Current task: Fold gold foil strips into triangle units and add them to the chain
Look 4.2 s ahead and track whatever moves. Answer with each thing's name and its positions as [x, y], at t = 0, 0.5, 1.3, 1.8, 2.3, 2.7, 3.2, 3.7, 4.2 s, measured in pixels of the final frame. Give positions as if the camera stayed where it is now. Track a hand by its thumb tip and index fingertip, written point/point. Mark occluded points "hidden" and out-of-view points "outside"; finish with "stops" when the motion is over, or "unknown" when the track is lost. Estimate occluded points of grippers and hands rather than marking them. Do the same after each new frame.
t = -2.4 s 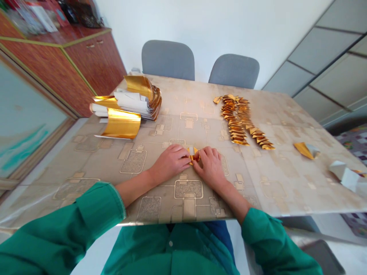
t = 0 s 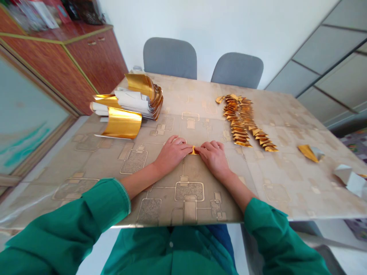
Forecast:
left hand: [189, 152]/[193, 151] [190, 152]/[196, 151] [190, 162]/[195, 152] [188, 170]/[192, 155] [189, 172]/[192, 155] [187, 168]/[190, 156] [188, 155]/[192, 154] [183, 157]/[192, 154] [181, 173]/[189, 159]

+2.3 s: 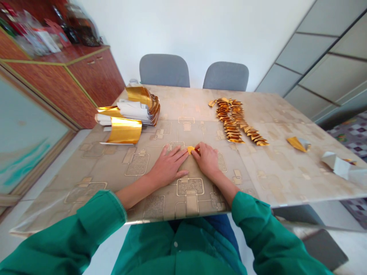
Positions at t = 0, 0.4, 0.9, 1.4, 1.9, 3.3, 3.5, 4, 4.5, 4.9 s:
folded gold foil triangle unit: [192, 150] [190, 151] [190, 151] [189, 151] [187, 152] [189, 149] [188, 149] [188, 147] [184, 141] [181, 143]
left hand: [188, 170]/[190, 154] [187, 167]/[188, 155] [187, 155]/[190, 154] [182, 157]/[190, 154] [182, 172]/[187, 158] [185, 150]/[187, 148] [185, 150]/[186, 150] [180, 145]/[182, 146] [185, 144]/[183, 147] [185, 145]/[183, 147]
right hand: [194, 150]/[196, 150] [197, 149]/[196, 150] [195, 147]/[197, 150] [193, 146]/[197, 151] [191, 149]/[197, 149] [190, 151]/[190, 155] [191, 152]/[189, 155] [194, 149]/[188, 149] [191, 148]/[186, 141] [185, 154]/[182, 144]

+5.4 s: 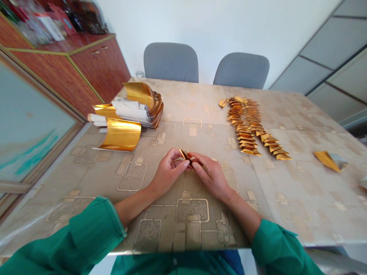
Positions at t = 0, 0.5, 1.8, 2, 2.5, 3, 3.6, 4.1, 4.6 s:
folded gold foil triangle unit: [186, 156] [188, 160] [190, 163] [191, 163] [191, 163] [190, 164] [191, 164] [195, 162] [252, 162]
left hand: [191, 162]/[186, 159] [190, 166]/[186, 155] [185, 165]/[186, 163] [183, 164]/[185, 164] [185, 165]/[186, 165] [184, 164]/[191, 163] [185, 165]/[192, 161] [189, 164]/[192, 155] [190, 163]/[192, 156]
right hand: [193, 164]/[187, 155] [197, 166]/[190, 154] [195, 164]/[193, 165] [198, 165]/[194, 160] [198, 164]/[195, 160] [197, 165]/[193, 163] [198, 163]/[194, 162] [204, 161]/[201, 160] [263, 164]/[261, 164]

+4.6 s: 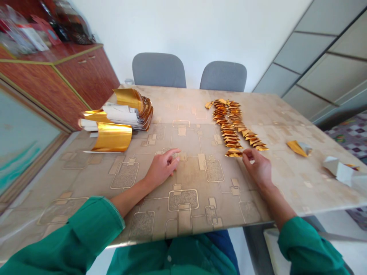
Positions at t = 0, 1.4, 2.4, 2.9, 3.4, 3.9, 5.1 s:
gold foil sheet with white back: hidden hidden hidden [128, 104] [126, 101] [118, 66] [184, 162]
left hand: [179, 158]/[181, 153] [177, 160]/[183, 159] [116, 96]/[107, 101] [121, 109]/[113, 106] [118, 97]/[112, 95] [116, 66]/[117, 63] [175, 165]/[180, 164]
right hand: [244, 155]/[243, 155] [238, 153]/[238, 153] [211, 147]/[209, 150] [211, 147]/[209, 150] [211, 147]/[209, 150] [211, 147]/[209, 150] [191, 171]/[190, 172]

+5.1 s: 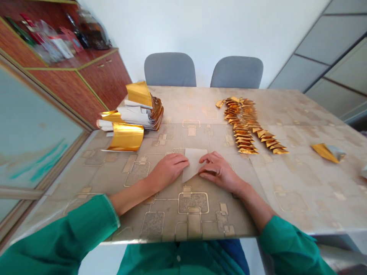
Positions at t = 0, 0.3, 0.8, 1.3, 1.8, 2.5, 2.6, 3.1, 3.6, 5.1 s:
left hand: [185, 166]/[190, 165] [185, 175]/[189, 178] [202, 196]/[203, 171] [201, 202]/[202, 173] [202, 203]/[202, 178] [201, 204]/[202, 177] [201, 204]/[201, 178] [201, 205]/[201, 178] [200, 206]/[202, 177] [192, 169]/[190, 171]
right hand: [201, 173]/[200, 174] [203, 165]/[204, 167] [205, 163]/[203, 152] [204, 163]/[204, 155] [204, 163]/[202, 160] [204, 164]/[202, 163] [204, 164]/[202, 163] [204, 162]/[203, 163] [202, 169]/[206, 160] [205, 169]/[202, 169]

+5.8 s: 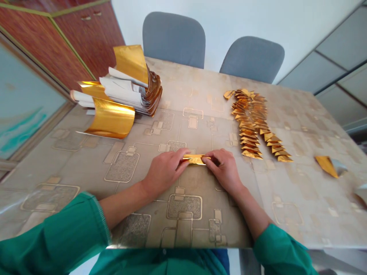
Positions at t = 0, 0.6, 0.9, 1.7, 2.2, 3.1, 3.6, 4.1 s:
left hand: [187, 161]/[188, 154] [201, 186]/[201, 165] [202, 200]/[199, 168] [202, 198]/[198, 167] [201, 196]/[198, 166] [185, 192]/[185, 168] [183, 178]/[186, 169] [186, 162]/[190, 155]

